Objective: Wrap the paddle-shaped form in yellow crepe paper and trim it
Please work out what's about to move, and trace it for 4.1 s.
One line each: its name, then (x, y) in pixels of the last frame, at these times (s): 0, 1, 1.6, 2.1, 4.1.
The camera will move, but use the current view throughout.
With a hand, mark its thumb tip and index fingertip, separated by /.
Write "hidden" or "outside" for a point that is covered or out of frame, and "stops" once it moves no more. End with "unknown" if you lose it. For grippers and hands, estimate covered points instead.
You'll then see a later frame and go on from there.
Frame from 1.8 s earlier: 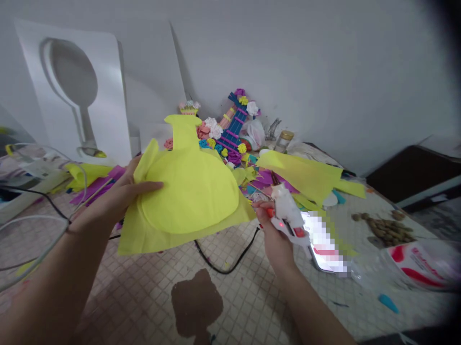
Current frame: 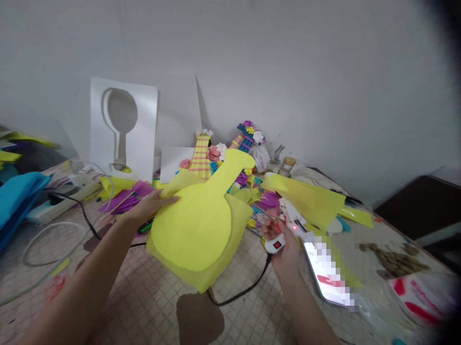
yellow crepe-paper-covered paddle form: (198, 218) (209, 224) stops
white hot glue gun: (287, 225) (232, 257) (120, 270) hidden (78, 260)
thin wooden stick: hidden (88, 269) (74, 275) outside hidden
left hand: (180, 202)/(184, 199) (161, 307)/(172, 299) (77, 286)/(79, 292) outside unknown
right hand: (277, 222)/(275, 223) (237, 250)/(217, 262) (124, 259)/(118, 282) unknown

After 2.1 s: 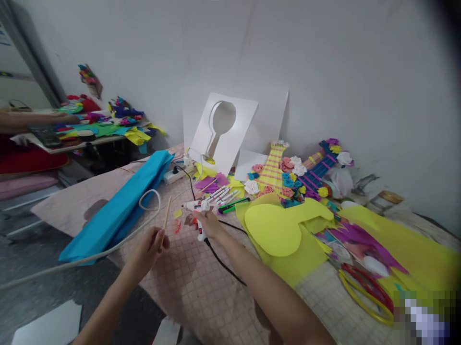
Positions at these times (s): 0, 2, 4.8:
thin wooden stick: (166, 220) hidden (236, 232)
scissors with red and yellow handles: (360, 286) (360, 286) (426, 285)

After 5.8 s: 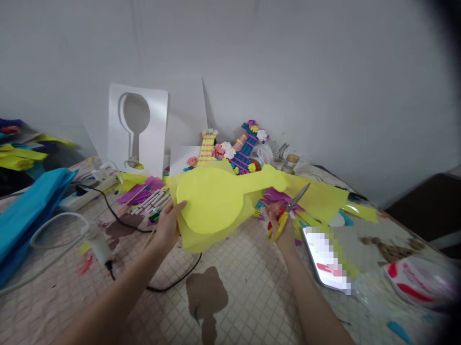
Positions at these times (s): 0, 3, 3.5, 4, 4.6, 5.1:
yellow crepe-paper-covered paddle form: (220, 196) (208, 194) (208, 197) stops

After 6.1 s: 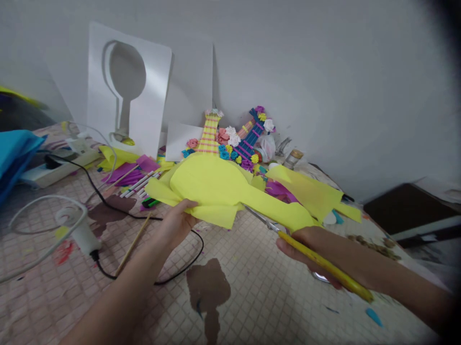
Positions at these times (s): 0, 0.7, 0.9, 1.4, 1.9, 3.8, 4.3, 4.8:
yellow crepe-paper-covered paddle form: (220, 188) (221, 185) (221, 185) (222, 185) (222, 187) hidden (257, 208) (230, 215)
scissors with red and yellow handles: (301, 247) (304, 245) (302, 245) (301, 244) (299, 245) hidden (379, 283) (386, 278)
left hand: (199, 203)/(198, 185) (199, 204)/(198, 184) (200, 204)/(198, 183) (200, 205)/(199, 185) (202, 205)/(202, 187) (194, 173)/(212, 174) (209, 197)/(201, 187) (196, 200)/(191, 191)

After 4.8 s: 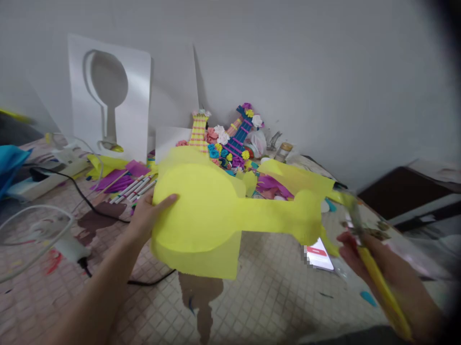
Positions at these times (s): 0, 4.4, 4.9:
yellow crepe-paper-covered paddle form: (216, 211) (214, 218) (221, 248)
scissors with red and yellow handles: (367, 257) (348, 230) (306, 234)
left hand: (180, 198)/(176, 190) (178, 203)/(173, 195) (191, 205)/(190, 197)
right hand: (338, 246)/(340, 242) (315, 224)/(322, 218) unknown

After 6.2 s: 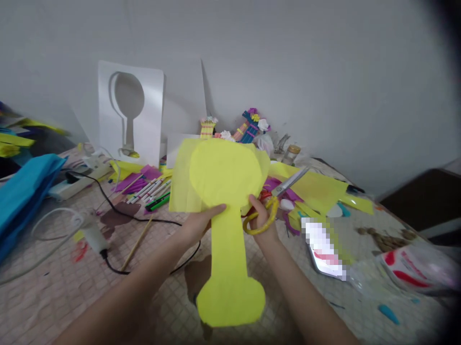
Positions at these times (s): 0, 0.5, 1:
yellow crepe-paper-covered paddle form: (226, 199) (205, 196) (184, 180)
scissors with red and yellow handles: (269, 205) (263, 209) (240, 228)
left hand: (227, 206)/(225, 202) (202, 205)/(205, 203) (189, 195)/(190, 196)
right hand: (251, 197)/(252, 193) (247, 207)/(252, 211) (228, 237)/(231, 234)

